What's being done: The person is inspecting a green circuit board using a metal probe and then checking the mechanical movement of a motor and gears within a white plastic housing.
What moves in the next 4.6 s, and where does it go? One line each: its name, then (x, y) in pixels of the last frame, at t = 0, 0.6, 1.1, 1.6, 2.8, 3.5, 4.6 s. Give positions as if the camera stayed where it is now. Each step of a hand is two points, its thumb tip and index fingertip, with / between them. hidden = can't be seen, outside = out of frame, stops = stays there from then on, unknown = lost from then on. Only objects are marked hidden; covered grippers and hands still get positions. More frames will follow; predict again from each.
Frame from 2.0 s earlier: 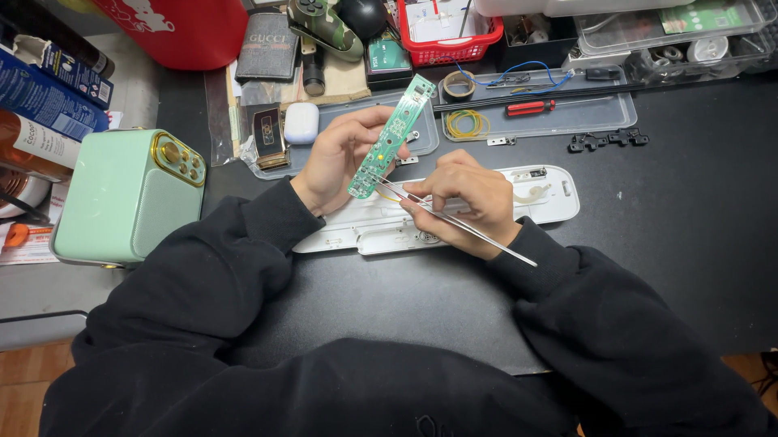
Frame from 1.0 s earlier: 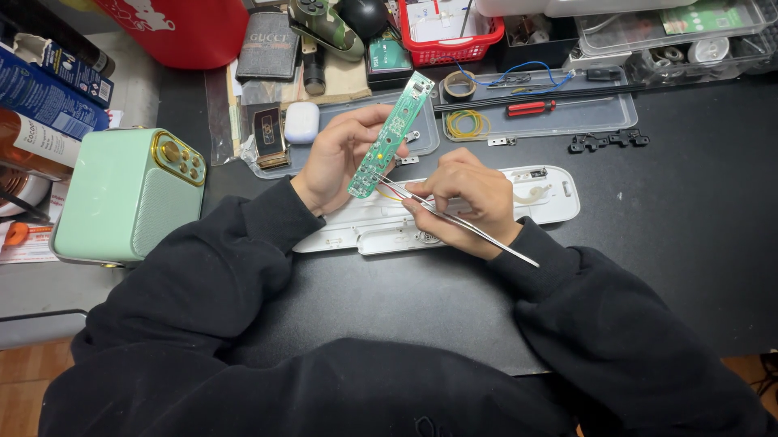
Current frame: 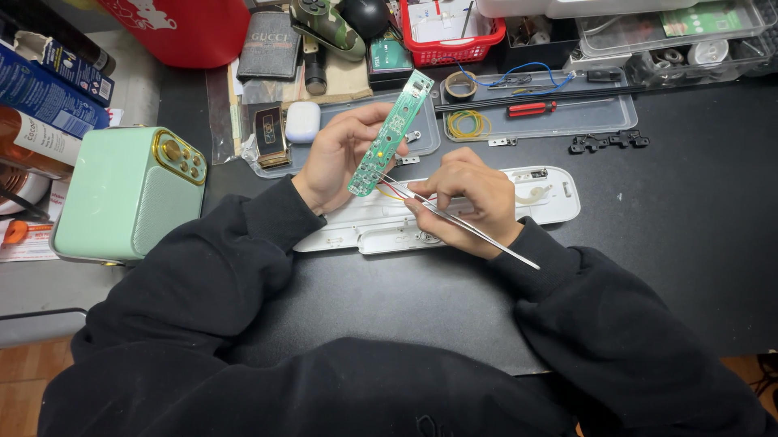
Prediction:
right hand: (409, 198)/(442, 212) (410, 198)/(441, 213) (409, 195)/(440, 213) (410, 196)/(436, 211) (409, 201)/(418, 215) (405, 200)/(426, 213) (407, 201)/(437, 220)

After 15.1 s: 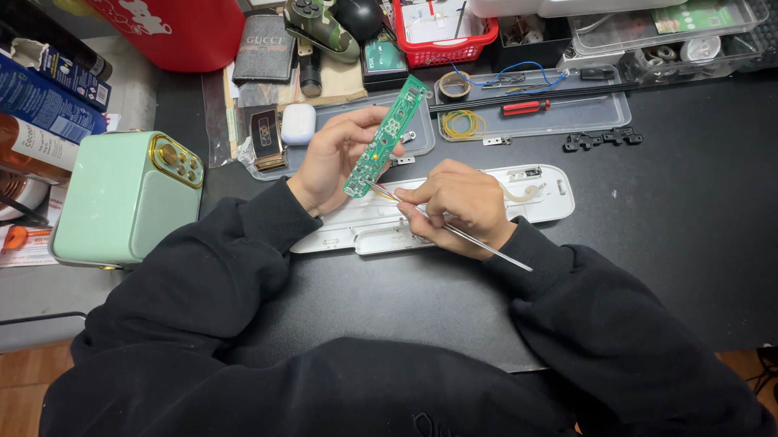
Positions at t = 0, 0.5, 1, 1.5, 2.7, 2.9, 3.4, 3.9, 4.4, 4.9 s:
right hand: (402, 202)/(438, 227) (404, 199)/(437, 226) (401, 199)/(430, 220) (402, 203)/(413, 212) (399, 203)/(423, 219) stops

